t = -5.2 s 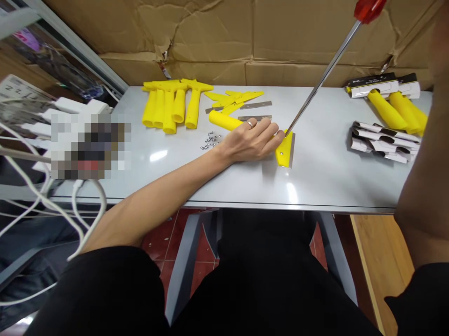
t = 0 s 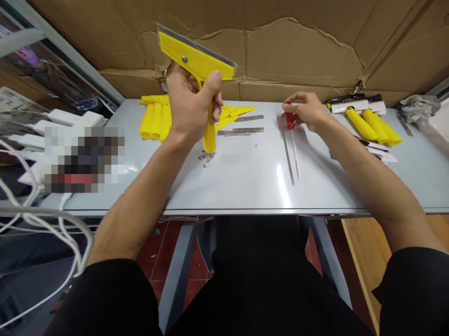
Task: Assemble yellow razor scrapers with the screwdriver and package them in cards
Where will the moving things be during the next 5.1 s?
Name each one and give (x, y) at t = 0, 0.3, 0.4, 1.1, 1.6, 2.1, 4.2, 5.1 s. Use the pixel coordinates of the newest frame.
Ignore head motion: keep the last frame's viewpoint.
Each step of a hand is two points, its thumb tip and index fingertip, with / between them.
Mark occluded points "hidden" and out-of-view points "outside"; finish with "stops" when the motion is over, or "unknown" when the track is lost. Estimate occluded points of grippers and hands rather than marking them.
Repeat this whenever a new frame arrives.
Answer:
assembled yellow razor scraper: (203, 86) (223, 106) (228, 111) (242, 121) (239, 116) (225, 105) (202, 62) (272, 84)
red-handled screwdriver: (293, 140) (286, 152) (325, 157) stops
black and white packaging card: (370, 144) (370, 144) (370, 144) (365, 116) (362, 97) (289, 130) hidden (272, 70)
left hand: (238, 67)/(236, 87) (238, 84)/(225, 100) (244, 102)/(229, 105) (256, 119)/(252, 117) (252, 96)/(250, 108) (231, 74)/(227, 91) (197, 46)/(201, 60) (224, 60)/(255, 94)
right hand: (284, 104)/(285, 103) (275, 118)/(277, 119) (285, 110)/(289, 109) unknown

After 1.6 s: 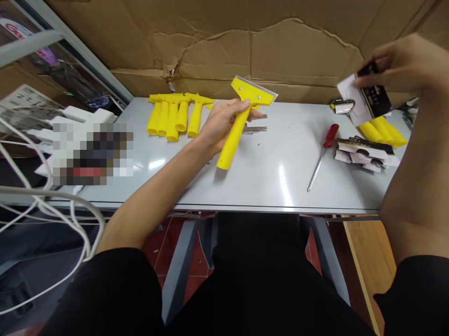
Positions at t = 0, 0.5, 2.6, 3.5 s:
assembled yellow razor scraper: (243, 115) (229, 104) (208, 63) (275, 85)
black and white packaging card: (365, 98) (291, 129) hidden (274, 70)
left hand: (255, 96)/(253, 107) (236, 75)/(231, 91) (203, 48)/(207, 60) (229, 61)/(258, 94)
right hand: (356, 91)/(356, 79) (289, 128)/(273, 108) unknown

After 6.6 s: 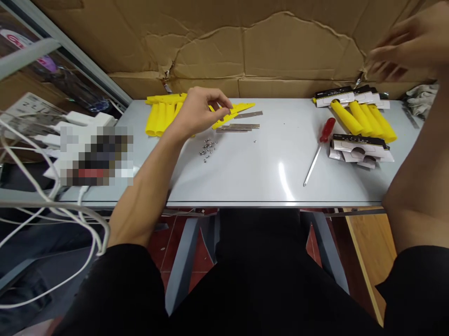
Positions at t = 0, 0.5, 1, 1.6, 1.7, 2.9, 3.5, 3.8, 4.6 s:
yellow scraper handle: (192, 112) (192, 112) (192, 110) (260, 118) (264, 131) (276, 169) (276, 169) (276, 169) (277, 178)
steel razor blade: (244, 126) (244, 126) (244, 126) (244, 126) (244, 126) (248, 130) (275, 131) (272, 139) (270, 146)
left hand: (231, 114)/(230, 109) (232, 118)/(229, 121) (216, 115)/(193, 110) (259, 130)/(257, 118) (265, 139)/(267, 127) (242, 134)/(242, 127) (271, 136)/(264, 128) (263, 136)/(264, 134) (261, 145)/(260, 134)
right hand: (358, 68)/(357, 75) (269, 116)/(260, 112) (305, 106)/(303, 107) (289, 103)/(284, 112) (287, 109)/(284, 118) (283, 133)/(285, 133) (276, 135)/(279, 134) (282, 142)/(279, 138) (281, 149)/(280, 146)

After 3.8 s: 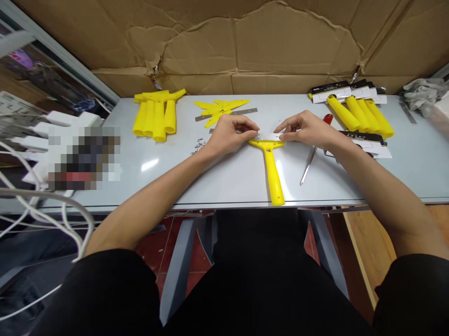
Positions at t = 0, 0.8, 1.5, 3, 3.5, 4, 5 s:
yellow scraper handle: (272, 168) (273, 177) (254, 160) (251, 166) (255, 170) (260, 162) (270, 163)
steel razor blade: (267, 136) (265, 143) (269, 125) (261, 126) (265, 138) (263, 129) (266, 121)
yellow plastic clamp plate: hidden hidden hidden hidden (237, 104) (255, 76) (308, 102)
left hand: (258, 134)/(259, 131) (256, 143)/(254, 132) (259, 115)/(255, 118) (250, 122)/(247, 125) (253, 130)/(251, 129) (250, 127)/(247, 122) (256, 122)/(246, 112)
right hand: (277, 139)/(275, 136) (277, 146)/(276, 144) (272, 139)/(270, 134) (265, 135)/(265, 132) (242, 101)/(236, 95) (257, 93)/(257, 82) (281, 125)/(284, 119)

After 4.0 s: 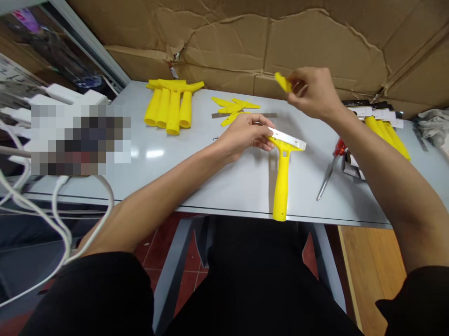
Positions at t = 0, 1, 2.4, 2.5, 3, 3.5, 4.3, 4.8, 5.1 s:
yellow scraper handle: (283, 174) (293, 177) (289, 178) (288, 178) (295, 175) (289, 175) (276, 164) (282, 163) (272, 166)
steel razor blade: (288, 139) (297, 133) (297, 129) (297, 129) (299, 126) (301, 129) (305, 120) (310, 115) (313, 109)
yellow plastic clamp plate: (283, 83) (344, 120) (300, 136) (301, 136) (302, 135) (298, 138) (298, 127) (302, 123) (303, 117)
left hand: (274, 134)/(273, 129) (288, 132)/(279, 121) (292, 128)/(279, 124) (294, 127)/(279, 123) (298, 125)/(282, 122) (301, 133)/(283, 120) (300, 111)/(280, 107) (305, 110)/(280, 102) (332, 138)/(304, 139)
right hand: (283, 100)/(283, 88) (312, 139)/(312, 132) (307, 131)/(297, 132) (307, 134)/(299, 134) (307, 125)/(303, 136) (307, 133)/(294, 129) (311, 143)/(297, 117) (320, 133)/(305, 131) (319, 137)/(302, 132)

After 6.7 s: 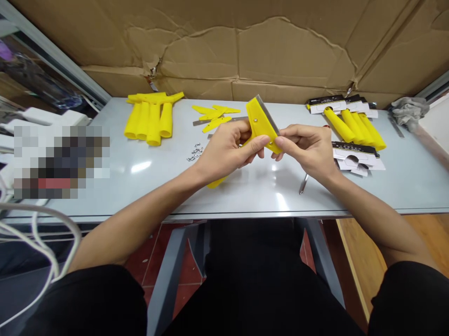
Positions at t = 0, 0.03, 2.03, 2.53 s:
yellow scraper handle: (237, 161) (237, 161) (194, 119) (202, 130)
steel razor blade: (269, 115) (268, 114) (256, 134) (266, 144)
yellow plastic clamp plate: (262, 124) (261, 123) (249, 130) (258, 140)
left hand: (285, 138)/(266, 148) (286, 138)/(266, 148) (243, 133)/(227, 138) (250, 144)/(243, 150)
right hand: (274, 147)/(269, 141) (274, 147)/(268, 142) (224, 119)/(228, 125) (256, 122)/(259, 122)

